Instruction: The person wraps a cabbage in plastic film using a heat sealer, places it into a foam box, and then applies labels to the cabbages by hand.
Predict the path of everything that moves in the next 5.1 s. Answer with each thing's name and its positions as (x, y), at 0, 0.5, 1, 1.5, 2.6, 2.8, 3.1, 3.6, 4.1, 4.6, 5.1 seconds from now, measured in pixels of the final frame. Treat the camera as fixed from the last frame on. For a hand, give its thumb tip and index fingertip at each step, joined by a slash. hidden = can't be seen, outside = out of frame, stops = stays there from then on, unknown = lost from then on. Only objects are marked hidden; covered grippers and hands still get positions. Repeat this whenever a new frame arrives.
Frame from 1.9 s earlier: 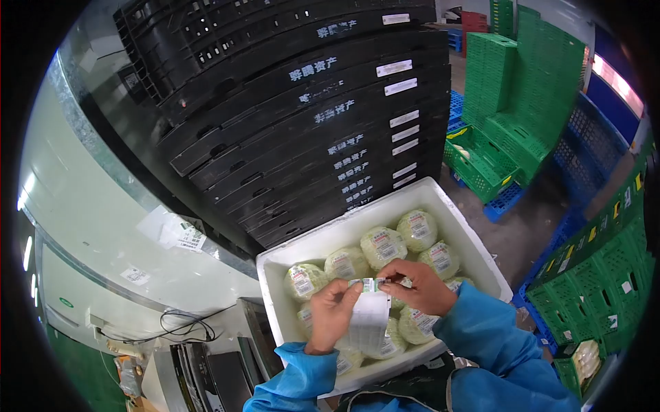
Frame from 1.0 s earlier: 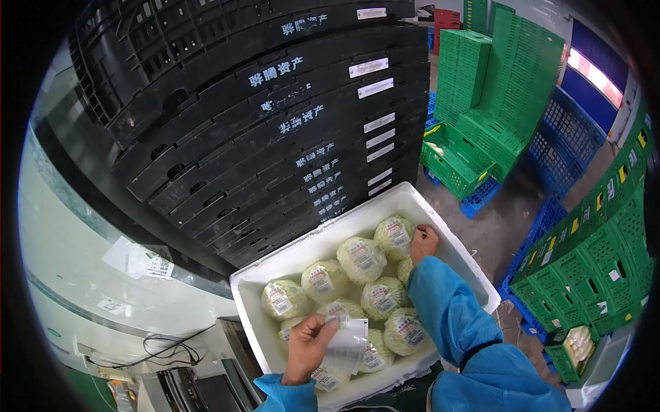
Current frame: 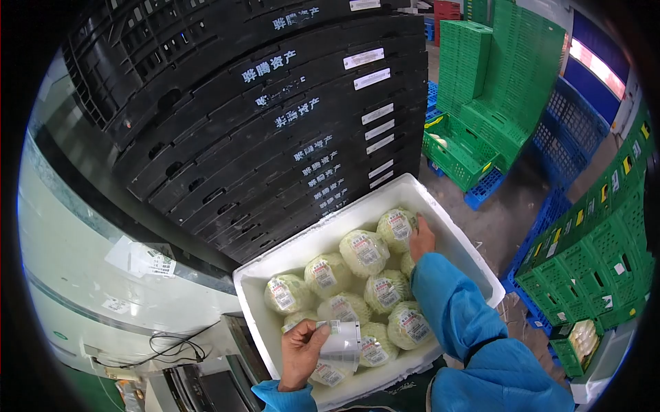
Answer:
white sticker backing sheet: (339, 344) (332, 337) (250, 399) outside (308, 398) (308, 399) (305, 394) (315, 363) (313, 357) (312, 352) (325, 357)
small green and white sticker: hidden (327, 320) (318, 317) (319, 323) (360, 303) (360, 300) hidden hidden hidden hidden hidden
left hand: (327, 328)/(328, 332) (320, 323)/(316, 334) (224, 381)/(230, 390) (214, 411)/outside (307, 383)/(306, 375) (307, 384)/(307, 375) (302, 377)/(302, 369) (310, 364)/(307, 356) (297, 363)/(297, 351) (306, 365)/(298, 344) (318, 351)/(314, 354)
right hand: (416, 229)/(418, 218) (334, 322)/(326, 315) (328, 324)/(327, 322) (317, 326)/(321, 323) (363, 304)/(364, 302) (360, 301)/(363, 301) (350, 306)/(357, 300) (328, 326)/(323, 337) (328, 343)/(318, 326) (329, 351)/(316, 331) (338, 351)/(340, 346)

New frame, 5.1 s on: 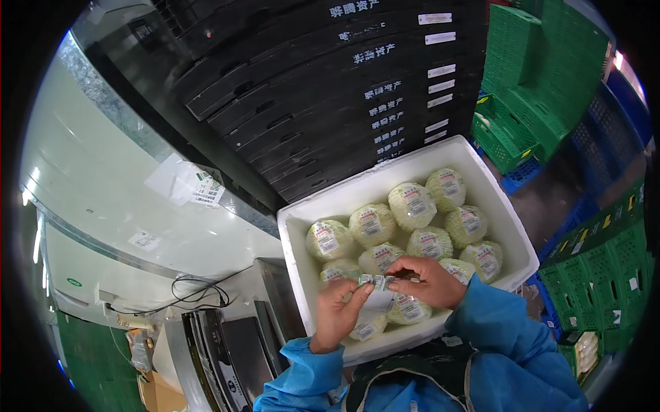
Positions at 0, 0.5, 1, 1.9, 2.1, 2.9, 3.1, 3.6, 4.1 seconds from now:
white sticker backing sheet: (375, 296) (381, 305) (388, 295) (393, 257) (424, 238) (425, 224) (424, 218) (461, 237) (465, 259)
left hand: (368, 290)/(362, 294) (379, 286)/(377, 286) (383, 270)/(385, 277) (467, 257)/(461, 254) (473, 243)/(469, 240) (474, 235)/(469, 232) (473, 233)/(474, 230) (480, 220)/(474, 220) (483, 238)/(479, 234)
right hand: (393, 288)/(394, 284) (451, 230)/(451, 230) (425, 247)/(422, 244) (488, 219)/(489, 212) (487, 223)/(488, 212) (490, 233)/(492, 218) (494, 233)/(496, 217) (494, 224)/(489, 221) (498, 220)/(496, 217)

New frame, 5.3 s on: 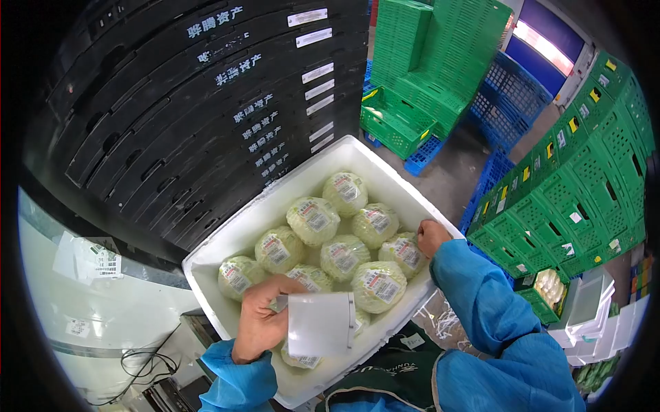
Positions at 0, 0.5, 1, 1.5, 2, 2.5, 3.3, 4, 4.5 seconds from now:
white sticker backing sheet: (321, 323) (333, 305) (330, 305) (348, 319) (344, 320) (319, 324) (285, 346) (270, 362) (251, 387)
small green and white sticker: hidden hidden hidden hidden hidden (308, 298) (337, 296) (347, 298) hidden
small green and white sticker: hidden hidden hidden hidden hidden (295, 300) (260, 315) (244, 342) (220, 363)
left hand: (309, 305)/(304, 295) (295, 308)/(307, 296) (320, 313)/(316, 296) (330, 300)/(326, 301) (331, 298)/(328, 302) (304, 308)/(304, 299) (268, 323)/(270, 333) (253, 350)/(256, 349) (228, 368)/(231, 371)
right hand: (421, 232)/(420, 234) (360, 285)/(345, 276) (346, 298)/(333, 278) (352, 290)/(353, 287) (370, 285)/(370, 279) (394, 265)/(398, 263) (342, 290)/(345, 291) (346, 304)/(348, 297) (313, 301)/(315, 297)

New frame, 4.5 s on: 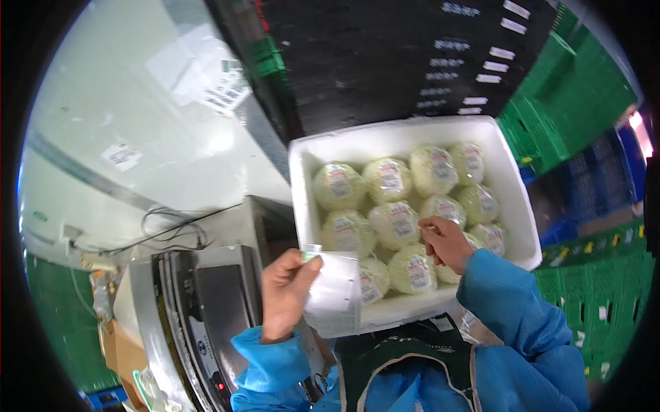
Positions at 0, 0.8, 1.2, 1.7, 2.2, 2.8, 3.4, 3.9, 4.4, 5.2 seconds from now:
white sticker backing sheet: (333, 294) (363, 328) (315, 330) (310, 320) (307, 308) (335, 405) outside outside (272, 411) outside
small green and white sticker: (311, 252) (367, 282) (382, 263) hidden hidden hidden hidden hidden hidden hidden
left hand: (319, 262)/(320, 266) (344, 304)/(350, 301) (292, 312)/(290, 311) (289, 304)/(288, 301) (279, 292)/(278, 290) outside/(306, 411) outside outside outside outside
right hand: (419, 237)/(417, 235) (384, 283)/(378, 279) (386, 261)/(385, 262) (387, 268)/(387, 252) (398, 282)/(384, 265) (334, 234)/(328, 206) (349, 370)/(319, 359) outside (281, 409)/(279, 401) outside

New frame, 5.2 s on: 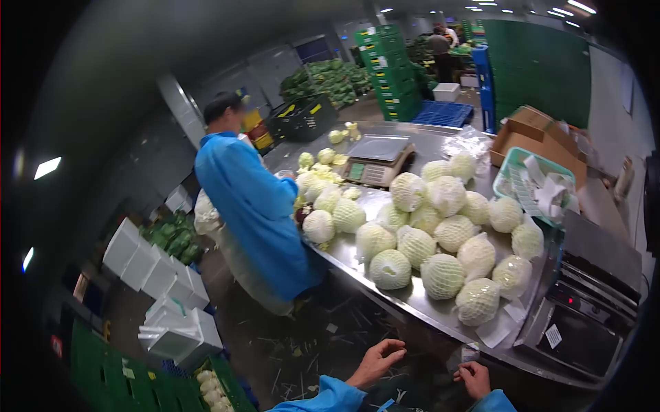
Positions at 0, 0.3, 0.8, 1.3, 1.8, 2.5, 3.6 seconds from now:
left hand: (403, 352)/(403, 344) (397, 331)/(403, 324) (268, 325)/(268, 322) (227, 325)/(231, 325) (178, 282)/(179, 281) (168, 234)/(170, 234) (209, 166)/(211, 166)
right hand: (461, 369)/(459, 367) (432, 333)/(429, 334) (317, 314)/(321, 315) (239, 323)/(243, 326) (207, 290)/(210, 292) (174, 234)/(175, 236) (212, 177)/(212, 179)

